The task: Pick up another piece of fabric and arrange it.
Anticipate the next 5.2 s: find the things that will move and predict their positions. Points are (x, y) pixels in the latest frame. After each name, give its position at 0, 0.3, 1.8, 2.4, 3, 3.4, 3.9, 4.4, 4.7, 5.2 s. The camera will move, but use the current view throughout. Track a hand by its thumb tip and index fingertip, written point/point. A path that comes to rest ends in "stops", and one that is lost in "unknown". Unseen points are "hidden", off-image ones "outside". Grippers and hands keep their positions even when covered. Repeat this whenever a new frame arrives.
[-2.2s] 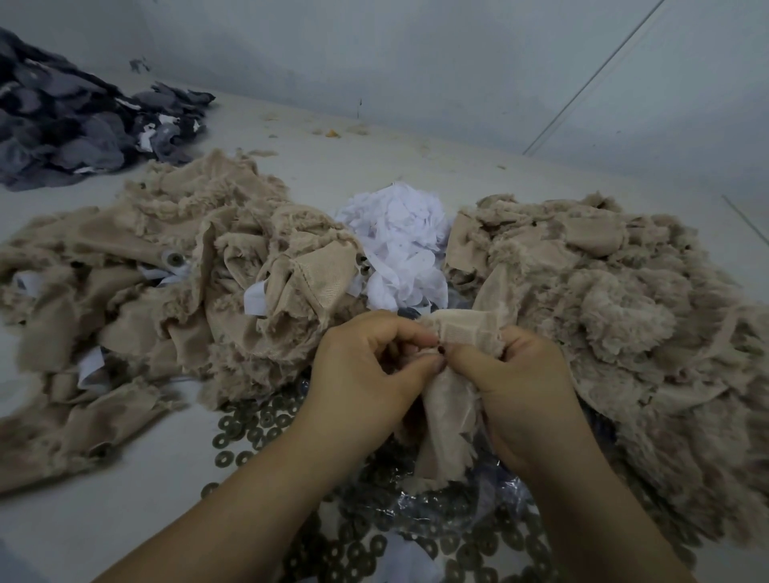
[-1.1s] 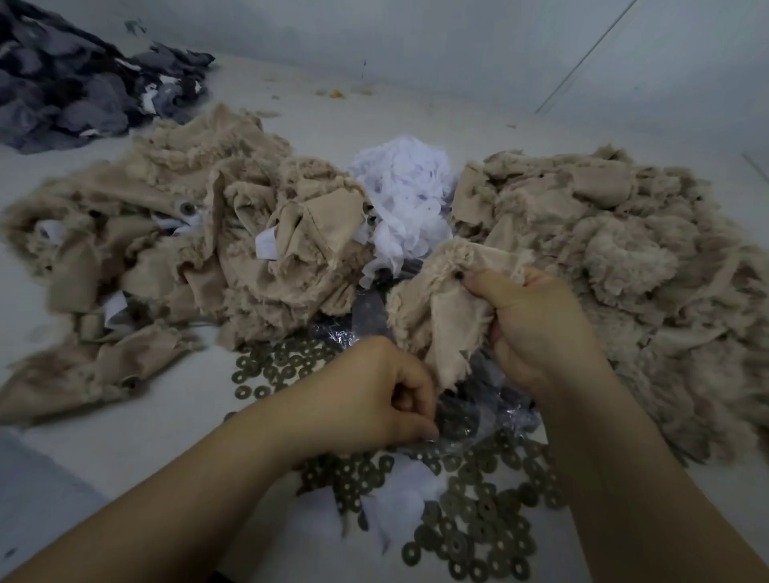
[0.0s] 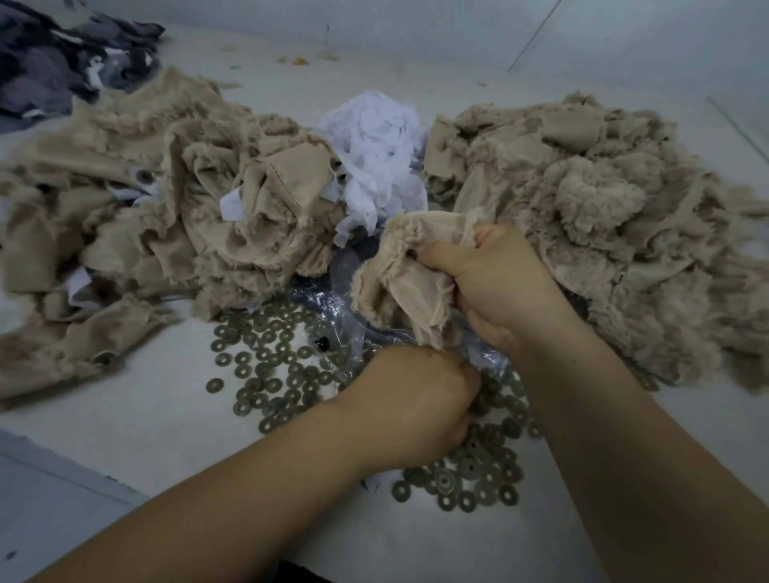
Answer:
tan furry fabric piece: (411, 274) (406, 276) (404, 272) (407, 274) (406, 274) (402, 272) (407, 272) (393, 274) (397, 282) (390, 292)
small metal washer: hidden hidden hidden hidden hidden (377, 258) (393, 244) (385, 234) hidden hidden
left hand: (472, 401)/(453, 397) (450, 397)/(433, 405) (386, 279)/(379, 280) (388, 278)/(380, 286) (386, 270)/(384, 268) (378, 264)/(374, 245) (387, 274)/(370, 247) (353, 250)/(358, 259) (369, 255)/(363, 246) (350, 244)/(364, 269)
right hand: (409, 252)/(408, 244) (413, 260)/(407, 250) (387, 265)/(383, 260) (390, 271)/(383, 253) (390, 257)/(378, 251) (389, 249)/(376, 248) (397, 238)/(382, 248) (378, 269)/(375, 258) (405, 243)/(385, 244) (398, 243)/(381, 247)

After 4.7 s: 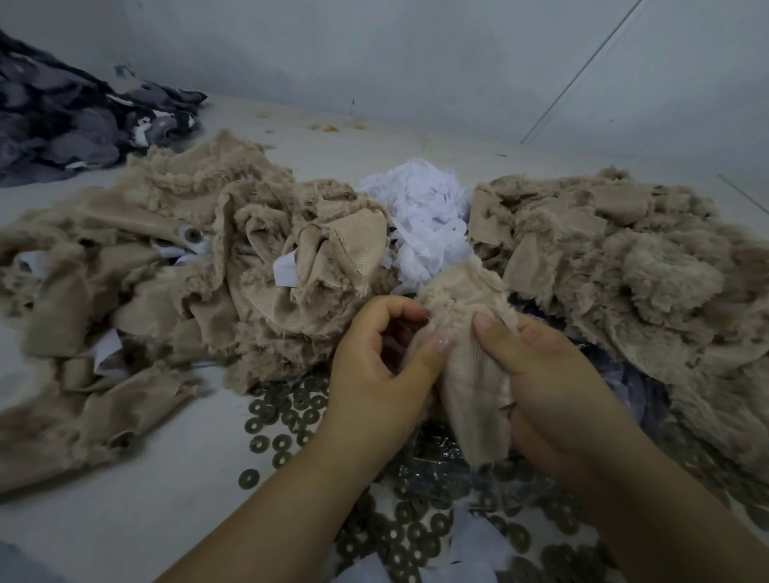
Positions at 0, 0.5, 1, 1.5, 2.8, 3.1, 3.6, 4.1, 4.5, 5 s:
tan furry fabric piece: (469, 363) (462, 374) (462, 385) (462, 389) (448, 375) (453, 371) (447, 377) (455, 379) (454, 381) (457, 390)
left hand: (444, 334)/(434, 321) (419, 319)/(433, 347) (435, 328)/(439, 344) (435, 330)/(437, 349) (418, 318)/(430, 337) (418, 315)/(430, 329) (426, 324)/(436, 334) (448, 340)/(446, 346) stops
right hand: (474, 318)/(448, 316) (470, 319)/(444, 320) (451, 342)/(430, 340) (451, 339)/(426, 340) (468, 416)/(489, 392) (454, 350)/(445, 341) (439, 352)/(469, 254) (455, 364)/(445, 332) (455, 357)/(445, 333) (453, 339)/(452, 323)

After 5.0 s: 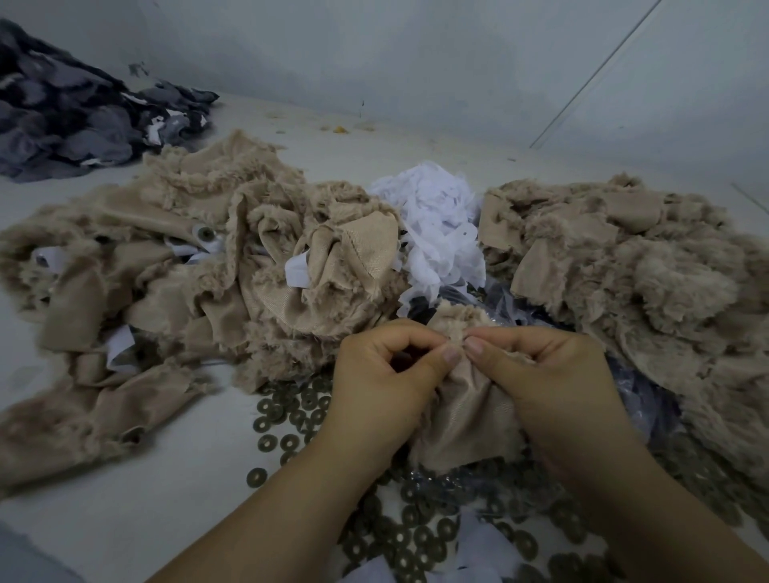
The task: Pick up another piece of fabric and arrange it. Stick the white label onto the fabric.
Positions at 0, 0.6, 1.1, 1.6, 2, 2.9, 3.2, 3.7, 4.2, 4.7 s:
tan furry fabric piece: (466, 394) (475, 403) (456, 404) (456, 402) (457, 403) (452, 400) (454, 402) (459, 403) (466, 412) (463, 410)
white fabric label: hidden hidden hidden hidden (457, 300) (418, 321) (425, 329) (427, 315) (466, 356) (453, 361)
left hand: (455, 349)/(461, 352) (447, 352)/(463, 345) (414, 301)/(409, 282) (421, 291)/(424, 309) (453, 291)/(455, 310) (423, 314)/(443, 316) (446, 315)/(441, 315) (407, 306)/(424, 302) (439, 325)/(462, 316) (443, 326)/(462, 293)
right hand: (464, 343)/(463, 328) (468, 351)/(462, 322) (464, 351)/(452, 338) (454, 341)/(445, 259) (452, 347)/(438, 343) (450, 337)/(434, 322) (443, 333)/(420, 309) (470, 341)/(446, 318) (456, 339)/(436, 300) (449, 337)/(434, 311)

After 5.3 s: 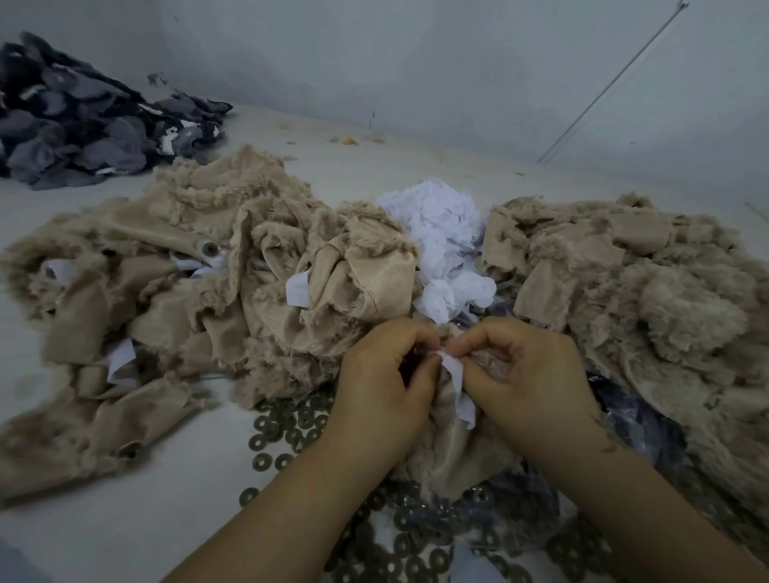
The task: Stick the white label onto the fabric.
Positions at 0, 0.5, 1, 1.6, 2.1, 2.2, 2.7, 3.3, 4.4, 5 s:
tan furry fabric piece: (457, 427) (457, 407) (451, 429) (448, 430) (464, 422) (464, 427) (450, 439) (469, 421) stops
white fabric label: (458, 385) (468, 359) (456, 382) (468, 356) (466, 359) (471, 362) (477, 340) (471, 336) (468, 333) (458, 351)
left hand: (434, 352)/(441, 344) (409, 332)/(411, 341) (441, 374)/(463, 330) (477, 328)/(473, 325) (457, 355)/(452, 372) (466, 348)/(454, 352) (476, 324)/(483, 314) (458, 367)/(472, 341) (463, 347)/(463, 347) (444, 364)/(446, 356)
right hand: (451, 358)/(446, 357) (466, 346)/(469, 349) (444, 360)/(449, 361) (454, 351)/(451, 369) (455, 351)/(449, 348) (457, 354)/(452, 348) (450, 364)/(447, 373) (457, 352)/(450, 341) stops

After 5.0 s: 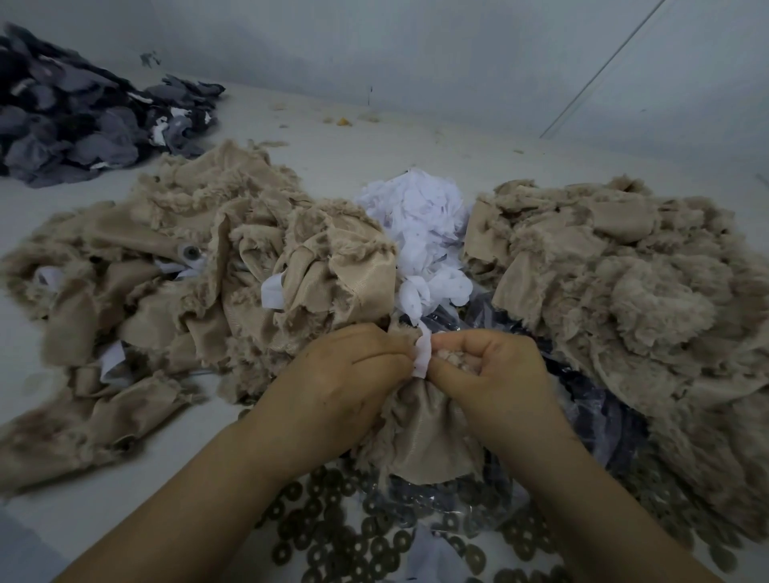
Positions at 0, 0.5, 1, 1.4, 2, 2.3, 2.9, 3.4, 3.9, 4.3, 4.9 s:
tan furry fabric piece: (424, 418) (424, 418) (430, 417) (433, 417) (439, 416) (436, 412) (439, 410) (434, 408) (437, 396) (441, 397) (453, 389)
white fabric label: (422, 351) (417, 346) (419, 348) (429, 347) (426, 340) (426, 346) (424, 351) (431, 344) (440, 343) (462, 337) (465, 335)
left hand: (405, 366)/(411, 356) (405, 365)/(410, 358) (421, 370)/(421, 356) (414, 367)/(421, 353) (409, 371)/(418, 357) (406, 360)/(408, 349) (402, 367)/(407, 359) (404, 363)/(417, 362) (412, 410)/(393, 420) (376, 480)/(358, 462) (459, 500)/(460, 472)
right hand: (417, 355)/(416, 345) (422, 358)/(419, 344) (424, 358)/(421, 344) (422, 357)/(419, 343) (423, 353)/(424, 352) (424, 347)/(428, 349) (422, 347)/(427, 350) (426, 350)/(429, 348) (436, 343)/(438, 344) (461, 340)/(462, 336) (466, 337)/(470, 331)

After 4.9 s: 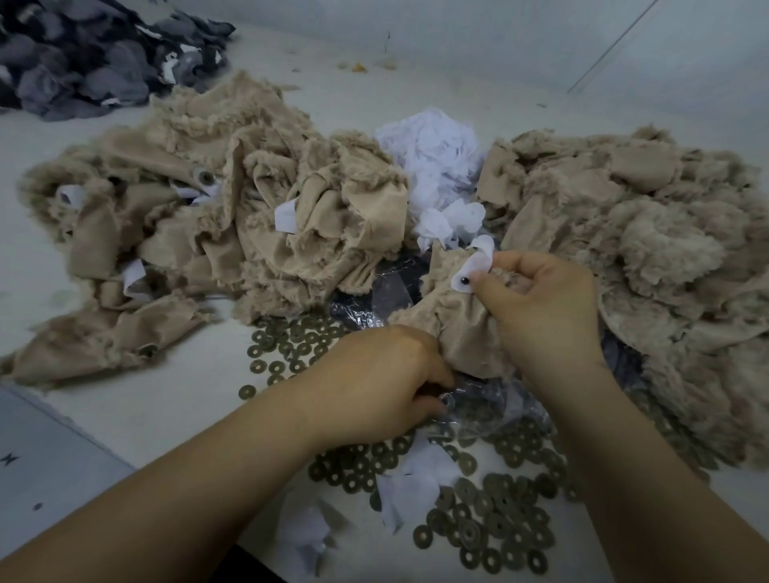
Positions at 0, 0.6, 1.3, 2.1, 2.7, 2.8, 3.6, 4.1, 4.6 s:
tan furry fabric piece: (457, 316) (468, 309) (455, 298) (454, 303) (447, 300) (446, 301) (455, 307) stops
white fabric label: (472, 266) (477, 262) (473, 265) (465, 270) (459, 274) (460, 273) (448, 266) (443, 269) (451, 264)
clear plastic bag of black parts: (481, 399) (489, 374) (483, 358) stops
left hand: (456, 410)/(459, 391) (428, 342)/(413, 341) (406, 368)/(416, 351) (401, 366)/(397, 367) (396, 357)/(400, 359) (398, 346)/(406, 345) (426, 313)/(428, 306) (442, 294)/(429, 286) (441, 290)/(444, 282)
right hand: (473, 266)/(477, 262) (479, 263)/(483, 259) (474, 270)/(477, 268) (463, 273)/(466, 270) (457, 276)/(460, 273) (457, 276)/(461, 275) (446, 282)/(445, 273) (441, 283)/(442, 272) (447, 274)/(445, 275)

